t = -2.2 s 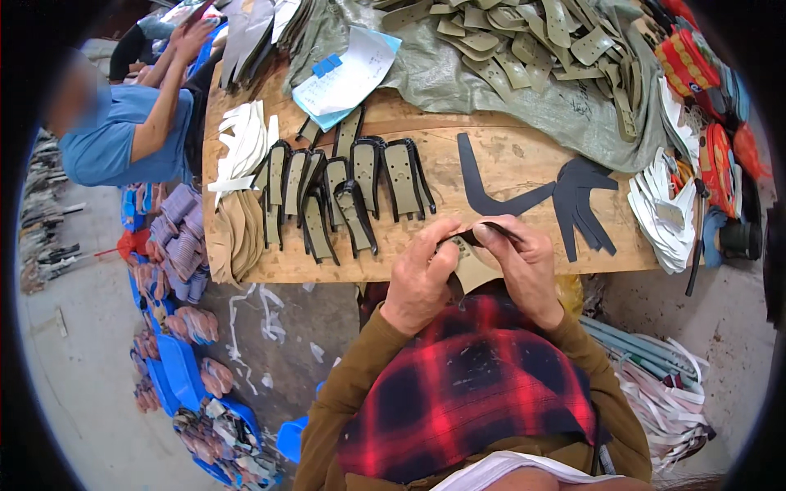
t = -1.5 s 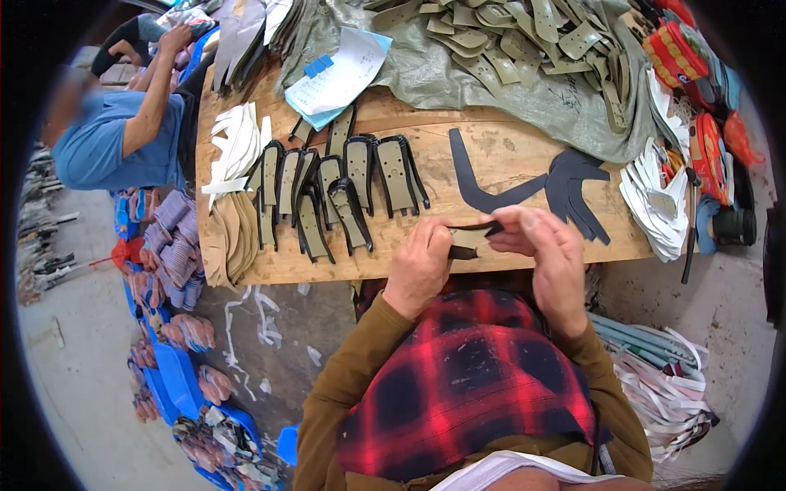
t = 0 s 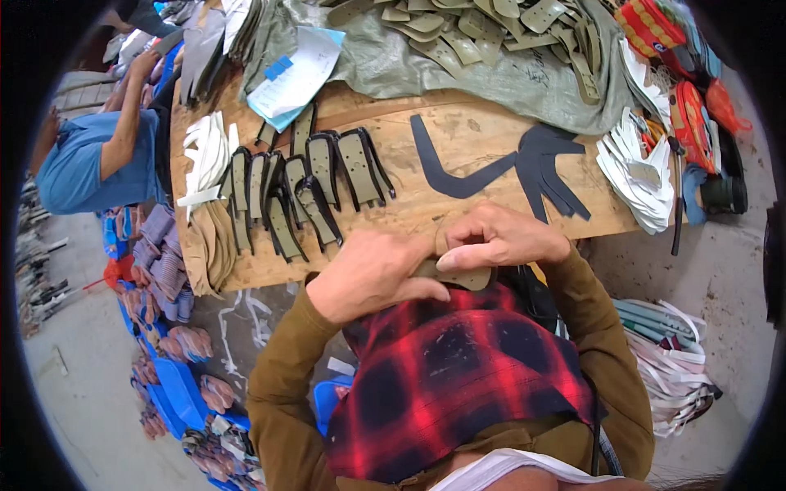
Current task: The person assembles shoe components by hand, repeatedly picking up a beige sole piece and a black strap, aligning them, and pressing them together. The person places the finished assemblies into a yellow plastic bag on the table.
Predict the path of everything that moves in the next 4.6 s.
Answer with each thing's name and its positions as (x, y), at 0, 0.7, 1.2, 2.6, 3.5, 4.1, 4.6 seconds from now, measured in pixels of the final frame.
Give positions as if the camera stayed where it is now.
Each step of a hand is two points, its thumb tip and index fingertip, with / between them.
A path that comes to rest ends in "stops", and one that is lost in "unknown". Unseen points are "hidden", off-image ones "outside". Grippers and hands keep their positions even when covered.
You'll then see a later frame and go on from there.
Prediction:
olive shoe piece with black trim: (454, 273) (443, 258) (443, 227) (427, 225) (338, 159) stops
black V-shaped strap: (452, 187) (452, 187) (452, 187) (452, 187) (431, 206) (412, 216) (396, 226)
left hand: (435, 294)/(429, 248) (433, 266)/(425, 266) (443, 233)/(443, 236) (434, 241)/(445, 250) (419, 205)/(432, 203) (383, 209)/(406, 193) (393, 210)/(419, 190)
right hand: (447, 259)/(471, 261) (446, 228)/(445, 234) (462, 174)/(440, 185) (434, 205)/(416, 182) (498, 156)/(501, 134) (598, 94)/(598, 97) (448, 215)/(448, 184)

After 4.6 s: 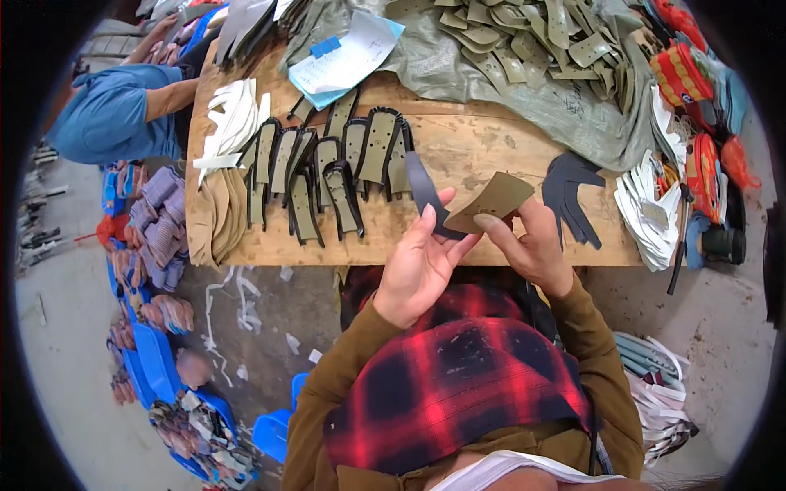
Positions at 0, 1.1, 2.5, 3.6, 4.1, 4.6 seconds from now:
black V-shaped strap: (440, 221) (450, 207) (464, 220) (466, 226) (465, 231) (471, 208)
olive perforated shoe piece: (490, 204) (483, 236) (470, 233) (472, 239) (471, 245) (475, 229)
left hand: (426, 206)/(453, 192) (429, 201)/(457, 185) (434, 232)/(444, 219) (448, 192)/(480, 210) (468, 197)/(470, 214) (451, 213)/(459, 238)
right hand: (481, 221)/(486, 191) (480, 244)/(490, 223) (471, 250)/(473, 226) (472, 259)/(465, 221) (472, 263)/(469, 237) (480, 244)/(466, 211)

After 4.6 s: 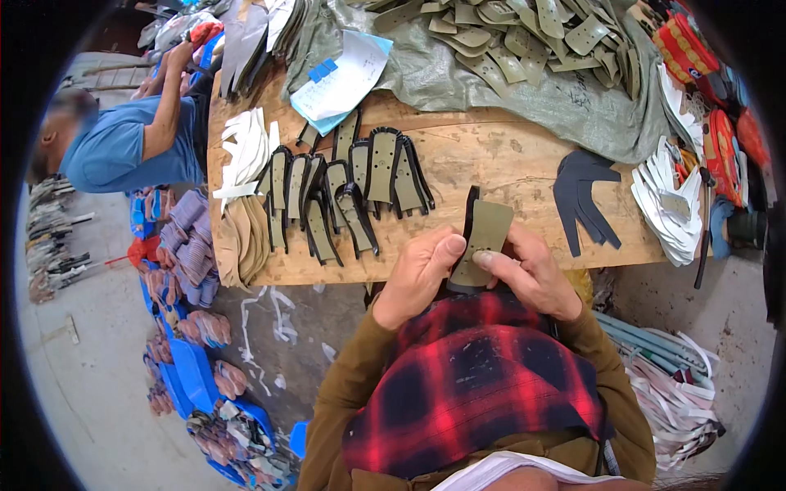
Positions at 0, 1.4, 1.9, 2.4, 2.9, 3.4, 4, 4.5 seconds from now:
black V-shaped strap: (469, 227) (473, 226) (476, 230) (474, 281) (467, 300) (494, 271) (523, 307) (529, 267)
olive perforated shoe piece: (481, 243) (459, 252) (464, 244) (462, 246) (468, 260) (469, 230) (489, 292) (487, 263)
left hand: (454, 230)/(467, 253) (449, 248)/(447, 245) (452, 239)/(451, 232) (466, 248)/(471, 235) (469, 245)/(467, 241) (436, 198)/(447, 207) (469, 278)/(464, 278) (469, 255)/(469, 262)
right hand: (487, 257)/(473, 225) (477, 230)/(468, 222) (490, 233)/(475, 225) (481, 230)/(468, 234) (481, 206)/(489, 228) (474, 230)/(482, 239) (485, 272)/(484, 259) (493, 226)/(496, 228)

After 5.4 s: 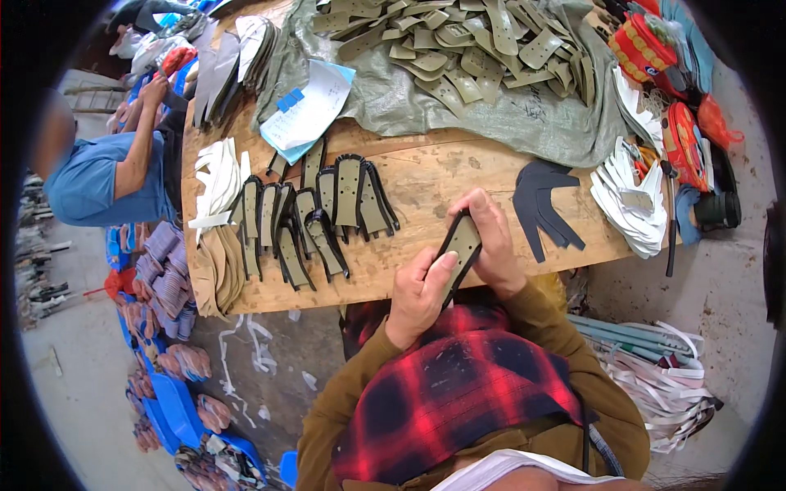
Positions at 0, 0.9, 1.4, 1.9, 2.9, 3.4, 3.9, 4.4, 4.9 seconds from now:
black V-shaped strap: (464, 215) (445, 220) (434, 225) (397, 284) (415, 240) (396, 244) (391, 218) (353, 163) hidden
olive perforated shoe piece: (458, 252) (442, 260) (431, 262) (422, 311) (417, 244) (398, 248) (393, 222) (356, 170) hidden
yellow plastic bag: hidden hidden hidden (359, 326) (359, 326) (358, 329) (296, 408) (299, 470) (318, 438)
left hand: (449, 257)/(451, 267) (448, 265)/(462, 274) (440, 269)/(454, 270) (451, 318)/(465, 322) (400, 316)/(407, 314) (362, 374)/(372, 365) (274, 488)/(270, 424) unknown
right hand: (472, 198)/(453, 213) (439, 234)/(441, 233) (442, 250)/(428, 218) (394, 274)/(383, 297) (410, 252)/(406, 214) (389, 253)/(381, 223) (371, 229)/(375, 202) (349, 177)/(349, 137) (343, 429)/(305, 433)

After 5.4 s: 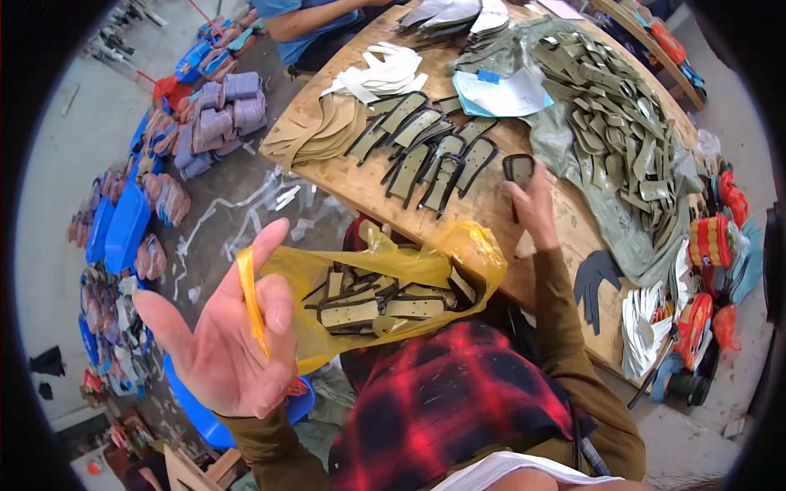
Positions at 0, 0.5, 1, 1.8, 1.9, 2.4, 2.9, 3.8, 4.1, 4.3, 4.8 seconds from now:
yellow plastic bag: (381, 295) (384, 283) (386, 280) (391, 276) (387, 277) (376, 274) (374, 272) (368, 269) (365, 267) (367, 268) (370, 255)
olive shoe piece with black trim: (476, 163) (467, 171) (468, 182) hidden hidden hidden hidden hidden hidden hidden hidden
olive shoe piece with black trim: (441, 184) (441, 184) (459, 157) (460, 155) (471, 159) (476, 198) hidden hidden hidden hidden hidden
olive shoe piece with black trim: (408, 173) (408, 173) (408, 173) (408, 173) (408, 173) (408, 173) (408, 173) (400, 197) (392, 181) hidden hidden
olive shoe piece with black trim: (476, 128) (476, 128) (476, 128) (476, 128) (476, 128) (476, 128) (476, 128) (476, 128) (476, 128) (476, 128) (497, 115)
left hand: (139, 287)/(279, 227) (152, 253)/(294, 204) (170, 245)/(301, 200) (176, 235)/(300, 192) (172, 244)/(291, 199) (180, 230)/(300, 194) (195, 235)/(285, 197) (198, 233)/(283, 197) (197, 227)/(283, 193) (197, 217)/(286, 188) (204, 215)/(280, 190)
right hand: (508, 181)/(526, 159) (467, 174)/(442, 151) (486, 177)/(478, 163) (483, 159)/(458, 135) (486, 157)/(466, 130) (457, 225)/(439, 172) (439, 140)/(409, 120) (423, 189)/(395, 173) (396, 203)/(374, 163) (361, 273)/(337, 227) (495, 127)/(509, 100)

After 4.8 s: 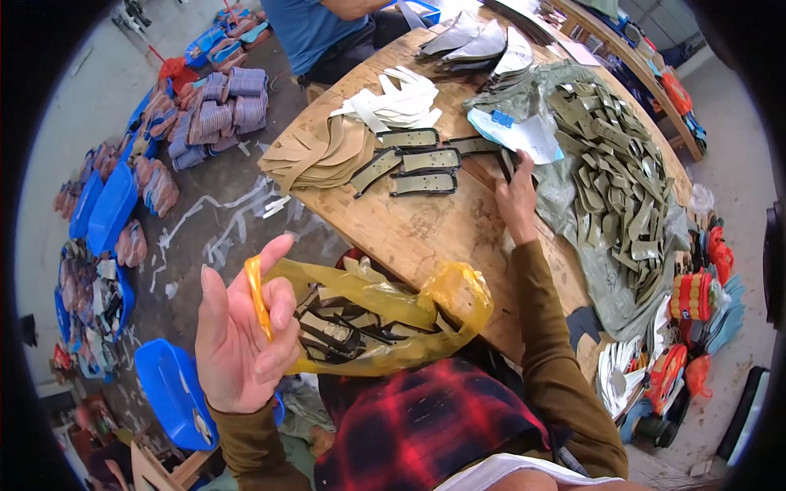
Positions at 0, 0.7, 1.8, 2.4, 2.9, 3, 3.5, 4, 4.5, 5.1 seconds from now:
yellow plastic bag: (375, 319) (374, 315) (361, 320) (356, 318) (361, 317) (361, 320) (364, 332) (382, 331) (394, 307) (389, 317)
olive shoe piece with black trim: (409, 139) (409, 139) (409, 139) (409, 139) (417, 137) (412, 152) (445, 143) (441, 268) (508, 237) (437, 132)
olive shoe piece with black trim: (376, 171) (376, 171) (376, 171) (370, 171) (423, 144) (417, 155) (450, 156) (431, 245) (526, 230) (442, 134)
olive shoe piece with black trim: (508, 164) (471, 125) hidden hidden hidden hidden hidden hidden hidden hidden
olive shoe piece with black trim: (470, 146) (453, 121) hidden hidden hidden hidden hidden hidden hidden hidden
white V-shaped strap: hidden hidden hidden hidden (382, 136) (393, 143) (414, 158) (377, 209) (416, 230) (412, 135)
left hand: (201, 261)/(286, 240) (213, 252)/(290, 233) (209, 257)/(288, 238) (207, 252)/(283, 235) (210, 253)/(293, 236) (210, 254)/(293, 237) (218, 262)/(295, 247) (398, 213)/(417, 219) (431, 212)/(434, 216) (307, 208)/(353, 200)
right hand: (504, 176)/(523, 150) (476, 137)/(471, 105) (437, 197)/(439, 172) (390, 182)/(381, 153) (422, 154)/(429, 134) (422, 160)/(430, 142) (450, 159)/(445, 153) (438, 277)/(438, 233) (507, 260)/(478, 227) (436, 145)/(440, 133)

